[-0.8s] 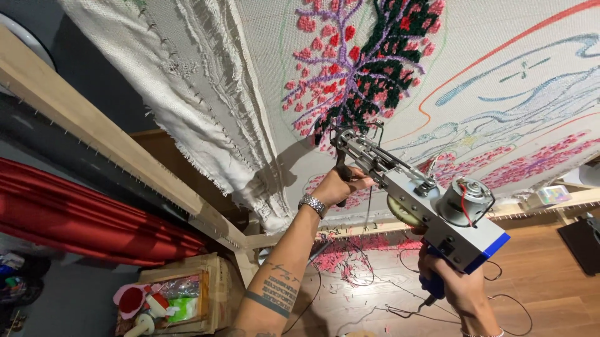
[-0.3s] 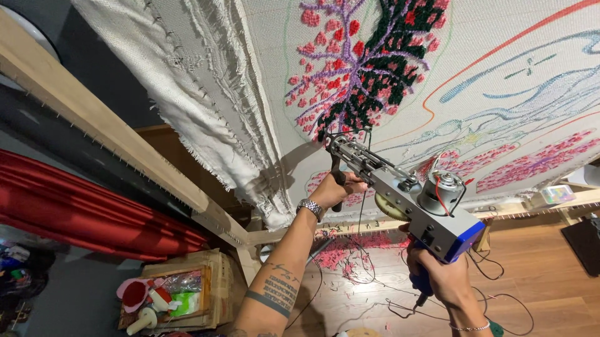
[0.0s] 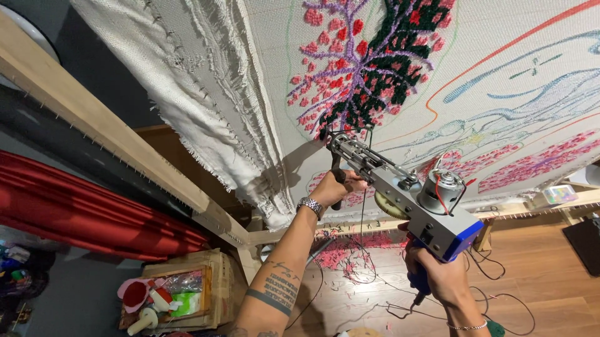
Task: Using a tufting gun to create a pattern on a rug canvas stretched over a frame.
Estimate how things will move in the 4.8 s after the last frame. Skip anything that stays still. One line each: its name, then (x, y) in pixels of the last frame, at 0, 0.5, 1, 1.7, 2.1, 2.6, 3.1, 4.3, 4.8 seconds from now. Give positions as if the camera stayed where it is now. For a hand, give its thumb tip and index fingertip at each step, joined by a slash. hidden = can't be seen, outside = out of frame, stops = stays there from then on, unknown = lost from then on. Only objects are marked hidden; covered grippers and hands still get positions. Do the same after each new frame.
silver and blue tufting gun: (412, 199) (390, 191) (375, 189) (382, 187) (416, 195) (429, 203) (418, 200) (375, 190) (389, 194)
left hand: (366, 185)/(364, 183) (352, 172)/(346, 172) (340, 166)/(333, 161) (345, 165)/(340, 159) (366, 175)/(363, 178) (374, 181)/(367, 177) (368, 185)/(363, 185) (336, 167)/(323, 161) (342, 171)/(337, 165)
right hand: (414, 252)/(405, 231) (390, 239)/(389, 230) (368, 236)/(374, 222) (376, 238)/(378, 226) (421, 250)/(420, 242) (433, 261)/(431, 247) (420, 255)/(416, 241) (371, 238)/(373, 233) (387, 247)/(386, 244)

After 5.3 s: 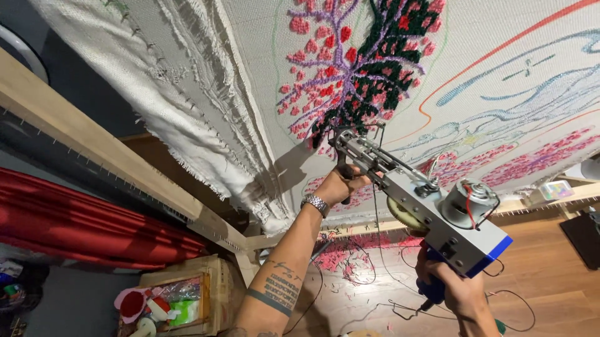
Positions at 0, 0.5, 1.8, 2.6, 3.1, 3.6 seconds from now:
silver and blue tufting gun: (429, 210) (408, 207) (370, 197) (386, 204) (423, 210) (450, 213)
left hand: (369, 180)/(359, 182) (360, 190)/(348, 188) (330, 173)/(321, 171) (334, 174)/(335, 173) (369, 180)/(363, 182) (380, 181)/(375, 180)
right hand: (431, 267)/(426, 251) (410, 263)/(401, 242) (364, 245)/(358, 232) (388, 257)/(385, 249) (424, 270)/(418, 259) (451, 281)/(440, 253)

